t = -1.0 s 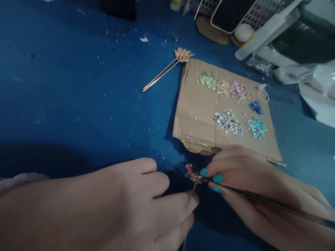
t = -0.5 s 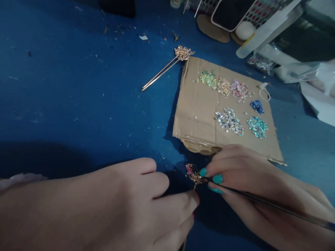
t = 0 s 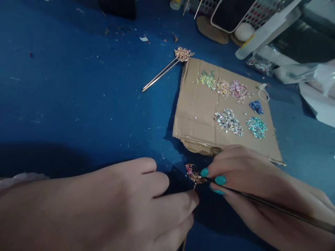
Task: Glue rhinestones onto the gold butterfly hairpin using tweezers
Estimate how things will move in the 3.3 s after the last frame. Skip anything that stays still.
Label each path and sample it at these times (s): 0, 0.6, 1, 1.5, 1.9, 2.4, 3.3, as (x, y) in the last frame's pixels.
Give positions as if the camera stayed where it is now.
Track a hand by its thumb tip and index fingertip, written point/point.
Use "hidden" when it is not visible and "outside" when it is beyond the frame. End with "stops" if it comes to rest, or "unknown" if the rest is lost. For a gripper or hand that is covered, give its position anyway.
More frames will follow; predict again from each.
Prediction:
metal tweezers: (270, 204) (305, 217) (301, 182) (271, 166) (265, 157) (250, 154) (227, 179)
left hand: (169, 228)/(186, 227) (167, 230)/(188, 215) (163, 228)/(190, 212) (161, 243)/(185, 228) (170, 191)/(163, 178) (157, 232)/(180, 216) (161, 227)/(182, 215)
right hand: (223, 182)/(221, 192) (228, 180)/(219, 193) (238, 168)/(259, 186) (239, 161)/(234, 164) (238, 162)/(228, 143) (232, 160)/(222, 139) (206, 183)/(197, 165)

